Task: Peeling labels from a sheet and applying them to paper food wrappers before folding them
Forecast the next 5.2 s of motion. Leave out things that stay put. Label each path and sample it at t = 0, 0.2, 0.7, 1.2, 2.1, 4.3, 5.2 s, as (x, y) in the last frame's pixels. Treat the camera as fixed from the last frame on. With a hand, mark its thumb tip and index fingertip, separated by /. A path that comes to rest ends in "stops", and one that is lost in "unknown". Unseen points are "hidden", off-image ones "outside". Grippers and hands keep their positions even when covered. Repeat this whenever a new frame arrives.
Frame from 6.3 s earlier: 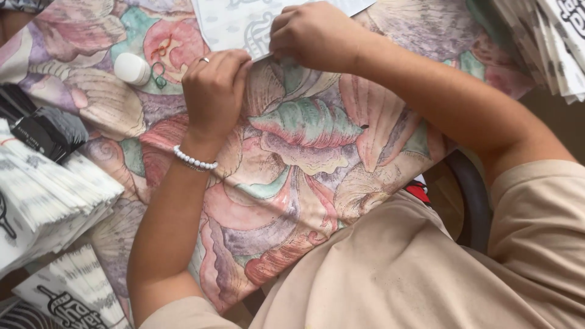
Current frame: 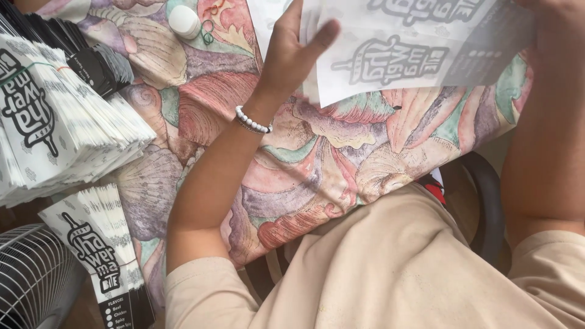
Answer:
white printed shawarma paper wrapper: (416, 37) (405, 31) (420, 29) (418, 24) (430, 34) (399, 107) (391, 104)
left hand: (336, 20)/outside (332, 15)/outside (345, 25)/outside (334, 22)/outside (350, 28)/(330, 1) (336, 54)/(322, 27) (326, 39)/(324, 45)

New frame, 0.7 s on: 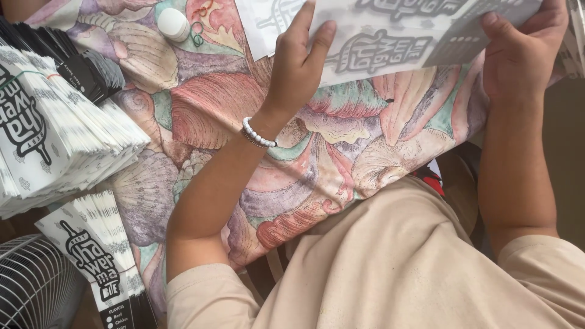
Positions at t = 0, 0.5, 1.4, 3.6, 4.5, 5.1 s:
white printed shawarma paper wrapper: (407, 26) (404, 21) (416, 29) (391, 103) (383, 101) (384, 104)
left hand: (332, 25)/outside (320, 22)/outside (336, 27)/(316, 1) (324, 54)/(309, 28) (315, 39)/(313, 45) (303, 47)/(307, 49)
right hand: (480, 16)/outside (483, 18)/outside (475, 33)/(513, 7) (393, 34)/(392, 38) (386, 38)/(377, 38) (382, 44)/(379, 40)

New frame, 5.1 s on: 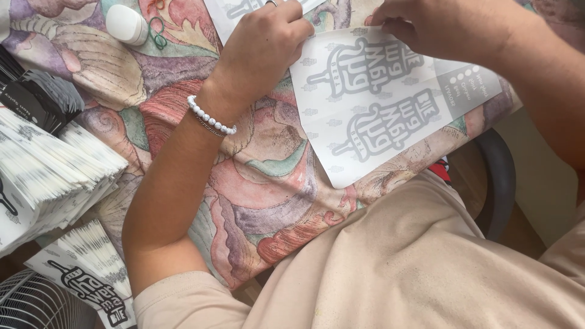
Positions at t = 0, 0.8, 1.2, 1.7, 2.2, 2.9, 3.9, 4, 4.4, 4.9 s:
white printed shawarma paper wrapper: (388, 99) (389, 102) (390, 98) (397, 100) (401, 92) (398, 100) (398, 98) (397, 96) (402, 94) (396, 95)
left hand: (290, 40)/(294, 43) (306, 42)/(305, 52) (284, 48)/(280, 54) (317, 65)/(336, 32) (314, 69)/(332, 35) (314, 66)/(355, 31) (323, 61)/(363, 31) (323, 63)/(362, 31) (318, 61)/(354, 31) (314, 49)/(337, 33)
right hand: (383, 25)/(380, 18) (404, 32)/(359, 35) (398, 25)/(339, 35) (389, 32)/(335, 32) (470, 14)/(426, 14) (471, 20)/(407, 25) (451, 26)/(447, 28) (482, 25)/(467, 33) (510, 10)/(519, 17) (486, 44)/(464, 23)

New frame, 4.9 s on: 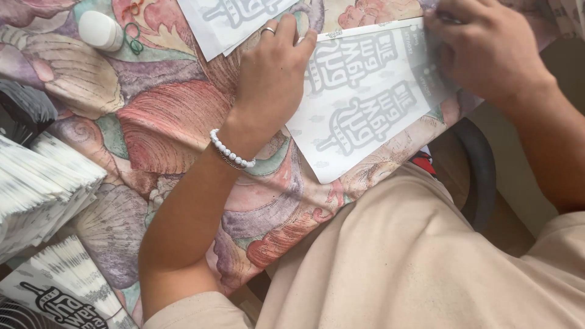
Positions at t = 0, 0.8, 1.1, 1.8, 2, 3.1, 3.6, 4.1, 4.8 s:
white printed shawarma paper wrapper: (370, 91) (368, 92) (366, 88) (357, 88) (370, 87) (399, 57) (370, 61) (360, 67) (378, 73)
left hand: (287, 50)/(309, 33) (295, 53)/(329, 28) (298, 57)/(328, 29) (364, 69)/(355, 19) (366, 50)/(359, 37) (250, 54)/outside (279, 61)/(284, 51) (269, 63)/(277, 55) (303, 105)/(306, 99)
right hand: (450, 39)/(428, 21) (446, 32)/(433, 22) (352, 56)/(341, 40) (420, 37)/(421, 10) (462, 42)/outside unknown

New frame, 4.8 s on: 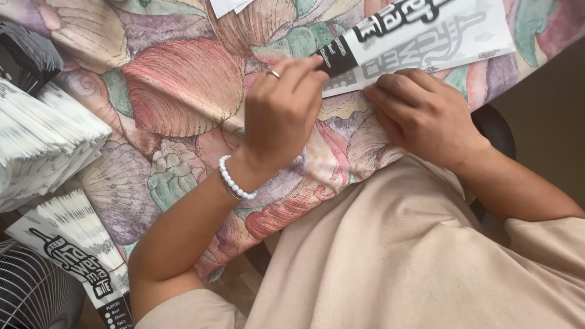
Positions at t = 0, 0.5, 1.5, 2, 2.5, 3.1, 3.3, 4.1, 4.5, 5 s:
left hand: (320, 77)/(325, 71) (321, 85)/(323, 86) (297, 82)/(286, 66) (323, 93)/(329, 87) (320, 93)/(324, 92) (321, 95)/(329, 93) (320, 94)/(323, 100) (321, 94)/(326, 100) (313, 98)/(346, 85) (322, 101)/(354, 81)
right hand: (374, 98)/(366, 90) (358, 106)/(353, 99) (354, 87)/(343, 89) (347, 89)/(342, 88) (400, 76)/(388, 75) (421, 74)/(408, 74) (437, 69)/(424, 70) (462, 59)/(452, 65) (439, 70)/(438, 71) (428, 70)/(422, 72)

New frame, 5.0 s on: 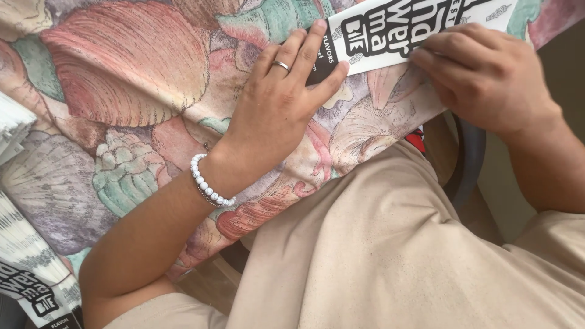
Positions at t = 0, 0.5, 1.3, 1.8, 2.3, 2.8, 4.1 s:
white printed shawarma paper wrapper: (398, 32) (395, 33) (385, 33) (395, 32) (398, 33) (399, 30) (397, 21)
left hand: (306, 86)/(342, 64) (311, 85)/(342, 64) (319, 88)/(341, 61) (315, 93)/(361, 69) (299, 79)/(317, 67) (292, 79)/(316, 73) (351, 23)/outside
right hand: (423, 55)/(415, 57) (430, 49)/(432, 55) (391, 10)/(387, 15) outside/(478, 6) (478, 40)/(454, 41) (468, 44)/(458, 47) (451, 49)/(432, 53)

